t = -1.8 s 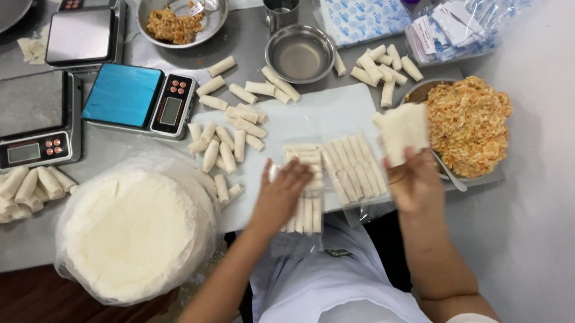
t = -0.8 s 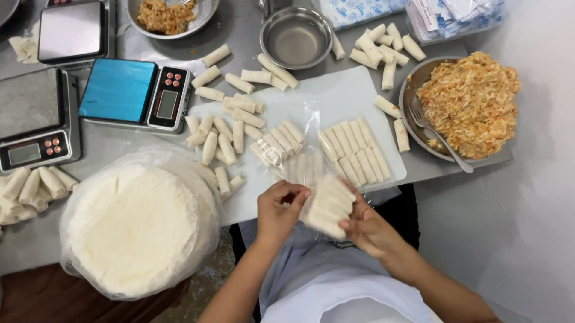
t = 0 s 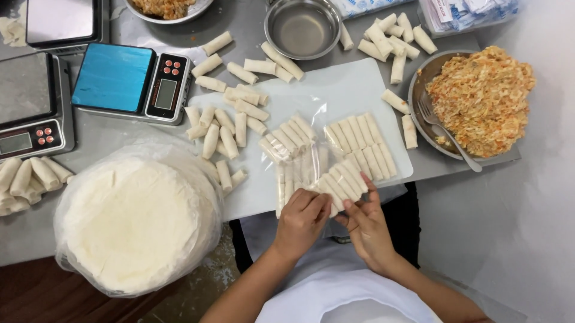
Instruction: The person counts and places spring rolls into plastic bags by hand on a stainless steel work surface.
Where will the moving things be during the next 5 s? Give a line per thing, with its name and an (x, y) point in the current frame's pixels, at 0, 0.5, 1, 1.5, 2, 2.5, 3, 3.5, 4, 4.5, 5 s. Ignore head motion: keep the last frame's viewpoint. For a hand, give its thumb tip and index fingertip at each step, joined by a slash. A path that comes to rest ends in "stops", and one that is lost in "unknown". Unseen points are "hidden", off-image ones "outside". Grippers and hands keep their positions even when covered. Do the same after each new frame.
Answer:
bunch of spring rolls: (340, 186) (333, 183) (334, 184) (307, 167) (302, 171) (297, 174) (380, 151) (387, 145) stops
clear plastic bag of spring rolls: (304, 160) (312, 164) (321, 168) (299, 158) (293, 160) (287, 165) (373, 139) (381, 132) stops
bunch of spring rolls: hidden hidden hidden hidden hidden hidden hidden (264, 178) (259, 177) (238, 163) (240, 164)
left hand: (330, 200)/(328, 200) (339, 213)/(338, 215) (352, 223)/(352, 222) (327, 177)/(325, 182) (319, 216)/(327, 216) (304, 222)/(309, 219) (243, 193)/(240, 185) (237, 177)/(255, 163) (260, 170)/(264, 161) (239, 159)/(235, 145) (242, 156)/(237, 145)
right hand: (347, 201)/(362, 173) (344, 198)/(355, 169) (341, 209)/(358, 170) (351, 186)/(347, 189) (306, 189)/(321, 147) (312, 191)/(305, 174) (388, 161)/(388, 162) (267, 193)/(268, 171) (266, 181)/(263, 169) (238, 113)/(240, 94) (244, 116)/(249, 95)

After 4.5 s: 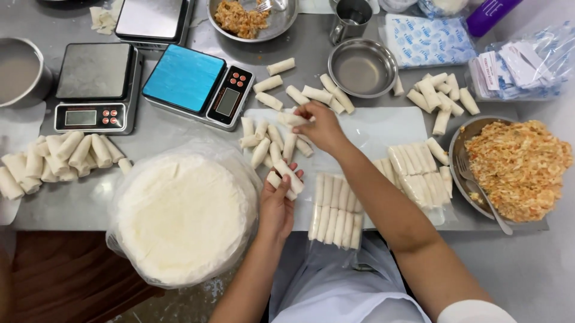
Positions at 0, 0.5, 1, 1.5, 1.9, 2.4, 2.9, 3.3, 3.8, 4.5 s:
bunch of spring rolls: (285, 179) (288, 180) (290, 172) (291, 177) (288, 188) (299, 180) (403, 151) (413, 169) (369, 185) (365, 184)
clear plastic bag: hidden hidden hidden hidden hidden hidden (334, 205) (339, 198) (332, 190) (327, 181)
single spring roll: (293, 119) (291, 123) (316, 146) (312, 155) (311, 161) (318, 169) hidden hidden hidden hidden
left hand: (288, 174)/(285, 161) (293, 173)/(288, 161) (299, 166)/(290, 155) (297, 173)/(287, 159) (288, 180)/(280, 168) (302, 177)/(295, 163) (327, 212)/(334, 199) (341, 196)/(339, 195) (360, 200)/(357, 178) (306, 159)/(313, 150)
right hand: (291, 132)/(296, 115) (293, 135)/(301, 117) (314, 147)/(312, 135) (307, 170)/(302, 161) (309, 172)/(311, 148) (317, 177)/(318, 159) (403, 164)/(416, 140) (420, 185)/(423, 160) (369, 203)/(383, 166) (365, 203)/(379, 164)

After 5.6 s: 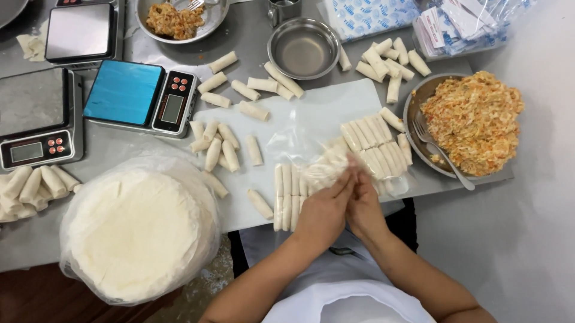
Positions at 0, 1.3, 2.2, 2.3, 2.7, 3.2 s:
bunch of spring rolls: (325, 168) (147, 254) (264, 214) (267, 214) (264, 208) (278, 204)
clear plastic bag: (304, 153) (171, 207) (280, 204) (284, 203) (285, 198) (304, 192)
single spring roll: (254, 150) (247, 147) (335, 171) (336, 167) (356, 173) (352, 169)
left hand: (341, 200)/(355, 176) (93, 265)/(100, 224) (224, 203)/(248, 175) (228, 201)/(252, 174) (224, 197)/(248, 171) (242, 185)/(266, 163)
right hand: (339, 190)/(348, 163) (254, 150)/(255, 141) (342, 175)/(335, 163) (349, 168)/(342, 156) (334, 186)/(344, 178) (358, 175)/(353, 161)

